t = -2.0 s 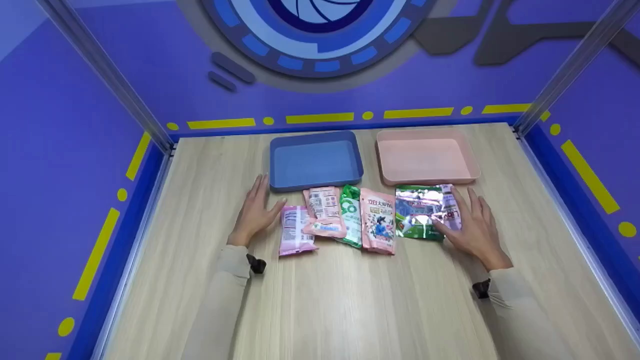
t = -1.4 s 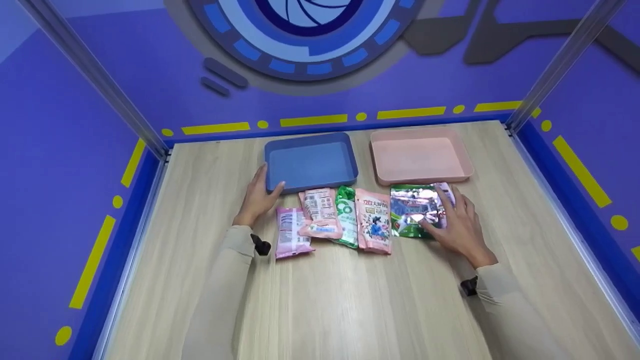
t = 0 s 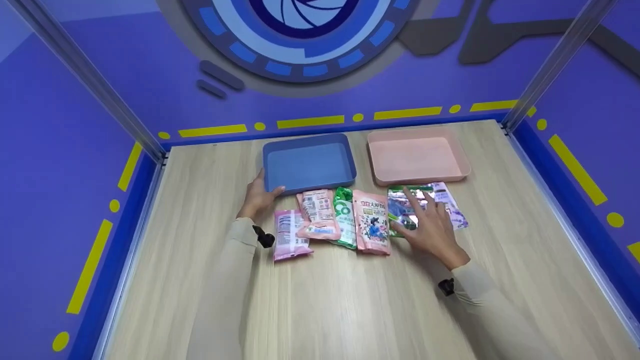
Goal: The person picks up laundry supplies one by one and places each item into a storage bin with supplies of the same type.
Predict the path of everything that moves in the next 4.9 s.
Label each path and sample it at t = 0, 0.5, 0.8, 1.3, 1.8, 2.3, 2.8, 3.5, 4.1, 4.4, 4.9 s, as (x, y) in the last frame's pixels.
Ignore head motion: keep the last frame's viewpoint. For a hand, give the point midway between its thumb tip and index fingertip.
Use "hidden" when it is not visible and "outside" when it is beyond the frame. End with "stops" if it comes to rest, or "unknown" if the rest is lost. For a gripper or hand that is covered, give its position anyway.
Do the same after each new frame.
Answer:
right hand: (401, 211) (379, 220) (371, 226) (366, 229) (365, 231) (364, 231) (364, 234) (369, 237) (370, 236) (372, 236) (378, 234)

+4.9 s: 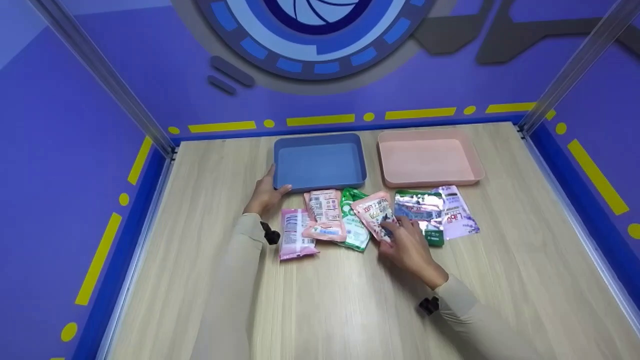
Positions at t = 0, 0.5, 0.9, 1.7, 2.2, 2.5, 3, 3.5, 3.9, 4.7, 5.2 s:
pink cartoon-printed detergent pouch: (377, 219) (379, 218) (381, 217) (384, 216) (383, 214) (382, 212) (380, 207) (375, 197) (367, 188) (359, 180) (356, 176)
right hand: (385, 237) (387, 237) (389, 236) (393, 233) (395, 231) (394, 231) (392, 225) (389, 215) (382, 206) (375, 197) (371, 193)

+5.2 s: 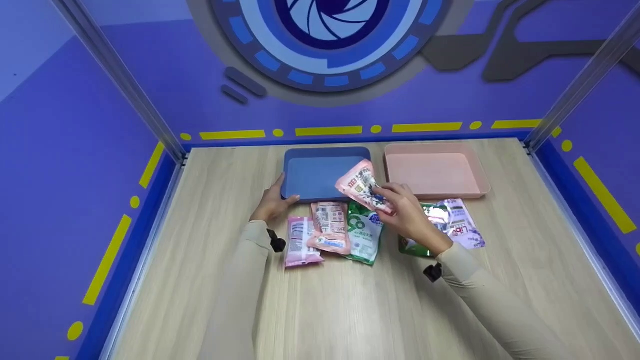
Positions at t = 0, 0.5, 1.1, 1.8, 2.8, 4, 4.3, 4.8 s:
pink cartoon-printed detergent pouch: (363, 186) (361, 182) (358, 179) (351, 174) (345, 170) (336, 168) stops
right hand: (377, 203) (375, 200) (371, 195) (364, 191) (357, 184) (346, 178) stops

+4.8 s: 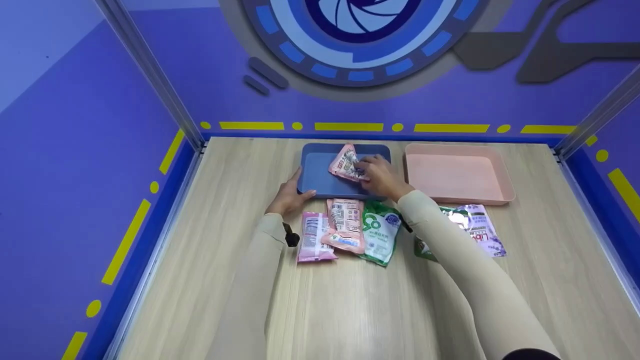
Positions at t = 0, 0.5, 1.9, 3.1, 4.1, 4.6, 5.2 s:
pink cartoon-printed detergent pouch: (350, 165) (351, 165) (343, 163) stops

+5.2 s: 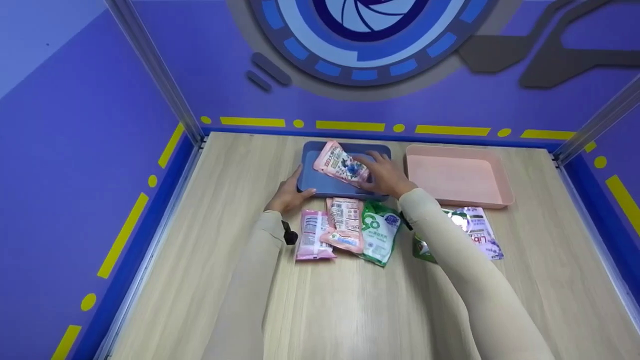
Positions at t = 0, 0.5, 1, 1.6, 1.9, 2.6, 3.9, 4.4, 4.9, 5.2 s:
right hand: (358, 175) (353, 182) (347, 192) (340, 209) (341, 215) (339, 220) (336, 225) (336, 225) (338, 227) (342, 230)

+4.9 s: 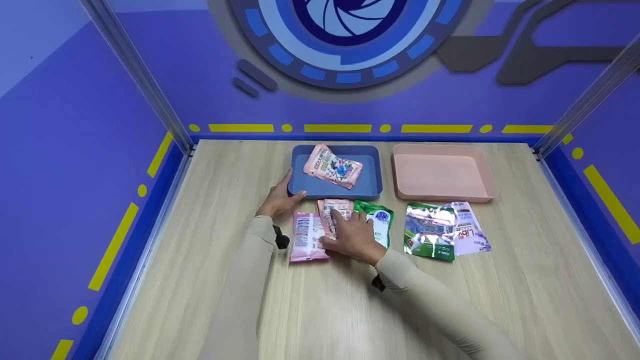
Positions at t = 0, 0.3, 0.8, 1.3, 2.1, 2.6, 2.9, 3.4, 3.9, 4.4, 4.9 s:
right hand: (330, 228) (334, 231) (338, 233) (340, 235) (344, 231) (348, 230) (351, 229) (353, 230) (355, 229) stops

